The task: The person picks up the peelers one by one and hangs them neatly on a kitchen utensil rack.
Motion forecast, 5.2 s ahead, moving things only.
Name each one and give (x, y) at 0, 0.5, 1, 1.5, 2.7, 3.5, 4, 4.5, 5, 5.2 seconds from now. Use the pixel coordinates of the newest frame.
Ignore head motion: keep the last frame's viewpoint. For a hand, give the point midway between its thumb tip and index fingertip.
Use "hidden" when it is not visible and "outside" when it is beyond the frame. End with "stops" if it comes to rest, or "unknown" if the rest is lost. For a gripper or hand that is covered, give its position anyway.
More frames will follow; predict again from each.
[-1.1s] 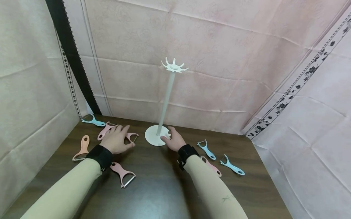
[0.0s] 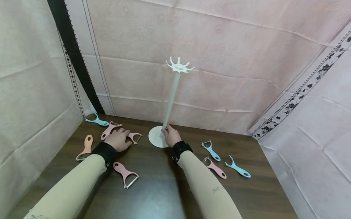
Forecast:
white utensil rack: (171, 105) (175, 110) stops
pink peeler: (132, 136) (130, 140) (130, 140) (130, 140) (140, 117) (172, 80) (179, 73) (181, 79) (179, 82) (179, 82)
left hand: (129, 136) (128, 136) (124, 137) (124, 137) (138, 119) (168, 86) (176, 79) (177, 82) (175, 86) (171, 88)
right hand: (161, 128) (164, 135) (163, 139) stops

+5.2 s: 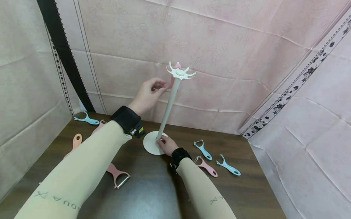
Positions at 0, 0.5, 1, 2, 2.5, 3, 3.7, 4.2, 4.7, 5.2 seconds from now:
pink peeler: (117, 174) (117, 174) (117, 174) (117, 173) (121, 169) (121, 158) (123, 144) (125, 129) (138, 109) (147, 98)
left hand: (164, 86) (141, 121) (123, 150) (111, 167) (111, 167) (110, 164) (115, 149) (118, 131) (134, 108) (145, 98)

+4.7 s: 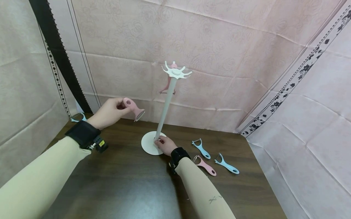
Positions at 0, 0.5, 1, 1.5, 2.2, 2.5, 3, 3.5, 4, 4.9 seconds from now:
pink peeler: (134, 109) (143, 98) (146, 95) (150, 94) (156, 73) (159, 72) (158, 70) (160, 69) (161, 71) (163, 80)
left hand: (131, 108) (142, 98) (147, 93) (151, 91) (158, 72) (160, 71) (160, 69) (162, 69) (162, 70) (134, 92)

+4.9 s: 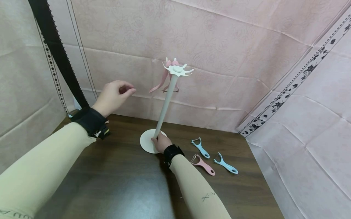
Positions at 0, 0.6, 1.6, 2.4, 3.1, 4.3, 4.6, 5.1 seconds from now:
pink peeler: hidden (97, 126) (97, 125) (97, 125) (97, 125) (101, 109) (115, 97) (139, 77)
left hand: (133, 89) (102, 114) (90, 135) (89, 136) (90, 131) (101, 101) (115, 88) (143, 72)

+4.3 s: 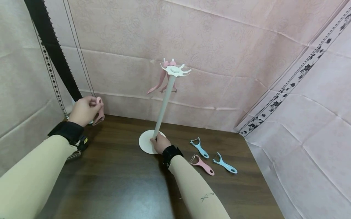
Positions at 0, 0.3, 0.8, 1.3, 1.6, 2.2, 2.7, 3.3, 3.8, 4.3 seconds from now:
pink peeler: (100, 110) (113, 98) (137, 77) (147, 72) (148, 71) (143, 67) (143, 67) (148, 70) (150, 75) (151, 79)
left hand: (99, 102) (113, 89) (140, 73) (149, 67) (151, 66) (146, 61) (147, 61) (150, 63) (147, 71) (117, 70)

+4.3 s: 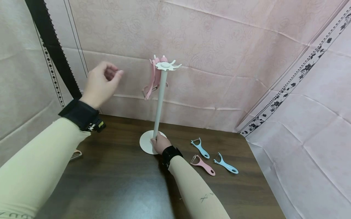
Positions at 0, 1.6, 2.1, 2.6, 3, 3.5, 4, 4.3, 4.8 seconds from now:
blue peeler: (78, 118) (78, 118) (91, 128) (97, 132) (95, 132) (100, 132) (113, 110) (124, 95) (137, 86)

